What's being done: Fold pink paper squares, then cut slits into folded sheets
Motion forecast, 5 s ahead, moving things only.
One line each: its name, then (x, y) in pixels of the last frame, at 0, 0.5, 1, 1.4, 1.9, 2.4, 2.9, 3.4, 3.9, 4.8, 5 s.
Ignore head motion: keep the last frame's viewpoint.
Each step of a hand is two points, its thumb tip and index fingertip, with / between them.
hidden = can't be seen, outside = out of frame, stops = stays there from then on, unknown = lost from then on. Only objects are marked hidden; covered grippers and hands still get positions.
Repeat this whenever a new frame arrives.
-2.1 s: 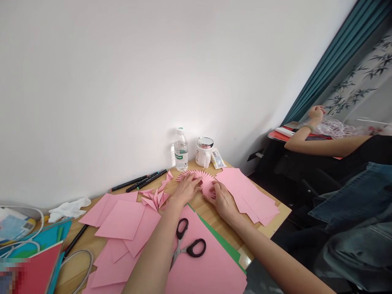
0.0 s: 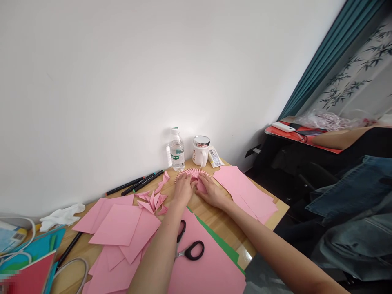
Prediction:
curved pink origami fan: (195, 175) (195, 174) (195, 174) (195, 174) (195, 174) (196, 174) (197, 176) (197, 181) (193, 184) (193, 187) (193, 187)
left hand: (196, 181)/(193, 176) (197, 181)/(195, 177) (188, 179)/(192, 179) (188, 182)/(192, 180) (190, 183)/(195, 177) (183, 184)/(189, 178) (181, 188)/(187, 172) (104, 219)/(107, 206) (125, 229)/(129, 220) (156, 238)/(155, 223) (151, 234)/(152, 223)
right hand: (197, 191)/(196, 176) (198, 190)/(195, 176) (197, 187)/(192, 176) (198, 189)/(193, 175) (197, 186)/(193, 174) (192, 179)/(190, 175) (193, 179)/(189, 178) (195, 179)/(192, 183) (191, 179)/(191, 181) (155, 225)/(154, 224) (152, 222)/(155, 220)

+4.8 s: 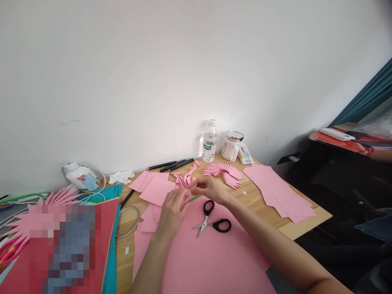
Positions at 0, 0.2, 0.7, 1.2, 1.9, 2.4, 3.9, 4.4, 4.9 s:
pink paper sheet with center fold: (158, 191) (158, 191) (158, 191) (158, 191) (158, 191) (158, 191) (178, 192) (184, 190) (162, 191)
small folded pink paper piece: (188, 192) (187, 191) (188, 194) (188, 197) (188, 194) (196, 179) hidden hidden hidden
left hand: (191, 201)/(190, 191) (187, 198)/(187, 191) (186, 198)/(189, 198) (189, 199)/(187, 204) (191, 199)/(184, 194) (149, 195)/(132, 190) (163, 189)/(160, 185) (174, 191)/(167, 187) (146, 193)/(143, 190)
right hand: (191, 191)/(189, 191) (191, 187)/(191, 188) (192, 194)/(192, 193) (191, 191)/(192, 193) (193, 187)/(190, 182) (200, 183)/(197, 181) (191, 190)/(186, 181) (194, 185)/(192, 178) (203, 180)/(200, 173)

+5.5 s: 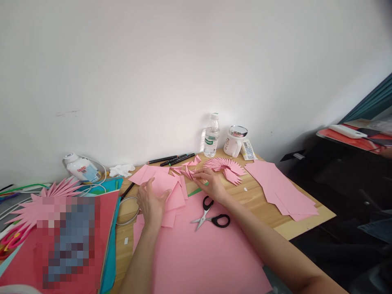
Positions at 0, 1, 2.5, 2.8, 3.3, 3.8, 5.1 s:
black-handled scissors: (208, 216) (208, 216) (208, 216) (208, 216) (208, 216) (208, 216) (206, 175)
pink paper sheet with center fold: (163, 185) (172, 183) (172, 182) (175, 185) (176, 191) (184, 185) (159, 173)
left hand: (167, 189)/(155, 179) (161, 185)/(152, 180) (156, 182)/(153, 180) (159, 181)/(157, 181) (163, 183)/(161, 182) (163, 183)/(171, 182) (152, 181)/(153, 170)
right hand: (196, 180)/(192, 179) (187, 200)/(179, 188) (224, 187)/(217, 176) (190, 195)/(186, 169) (190, 192)/(190, 173) (194, 184)/(192, 182) (193, 182)/(195, 168)

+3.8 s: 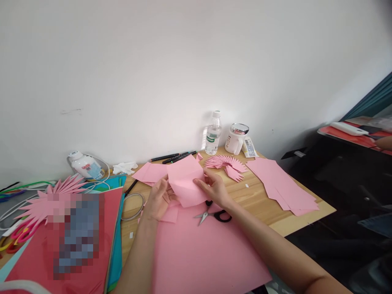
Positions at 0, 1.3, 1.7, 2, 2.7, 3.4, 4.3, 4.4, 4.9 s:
black-handled scissors: (209, 212) (208, 172) (211, 166) (187, 193) (184, 199) (187, 199) (186, 202) stops
pink paper sheet with center fold: (187, 181) (162, 170) (173, 171) (155, 171) (157, 175) (161, 175) stops
left hand: (166, 179)/(174, 178) (155, 177)/(156, 167) (172, 180)/(166, 169) (162, 176)/(154, 167) (167, 182)/(163, 178) (171, 182)/(164, 177) stops
right hand: (196, 181)/(195, 178) (196, 178)/(197, 165) (201, 164)/(204, 157) (178, 203)/(179, 196) (176, 213)/(176, 204) (178, 207)/(178, 200) (177, 212)/(177, 203) (177, 213)/(177, 202) (176, 214)/(175, 201)

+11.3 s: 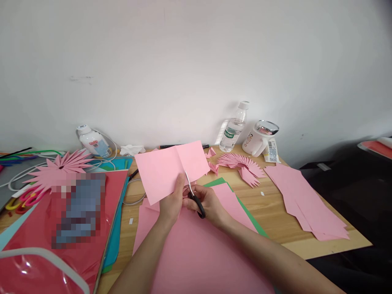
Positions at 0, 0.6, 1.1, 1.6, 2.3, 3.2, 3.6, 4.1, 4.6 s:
black-handled scissors: (193, 196) (193, 195) (193, 193) (195, 193) (195, 192) (195, 192) (195, 191) (192, 197) (231, 167)
pink paper sheet with center fold: (173, 170) (173, 169) (174, 170) (177, 171) (178, 170) (179, 171) (179, 171) (161, 167) (185, 176)
left hand: (184, 174)/(182, 171) (183, 174)/(177, 168) (185, 175)/(177, 169) (189, 177)/(183, 175) (186, 176)/(181, 172) (187, 176)/(183, 173) (187, 177)/(183, 173) (173, 170)/(173, 167) (178, 177)/(177, 182)
right hand: (182, 205)/(185, 199) (182, 204)/(186, 199) (181, 203)/(189, 193) (183, 200)/(193, 192) (184, 201)/(193, 191) (183, 198)/(192, 191) (183, 197)/(191, 192) (182, 211)/(186, 200) (222, 161)/(219, 164)

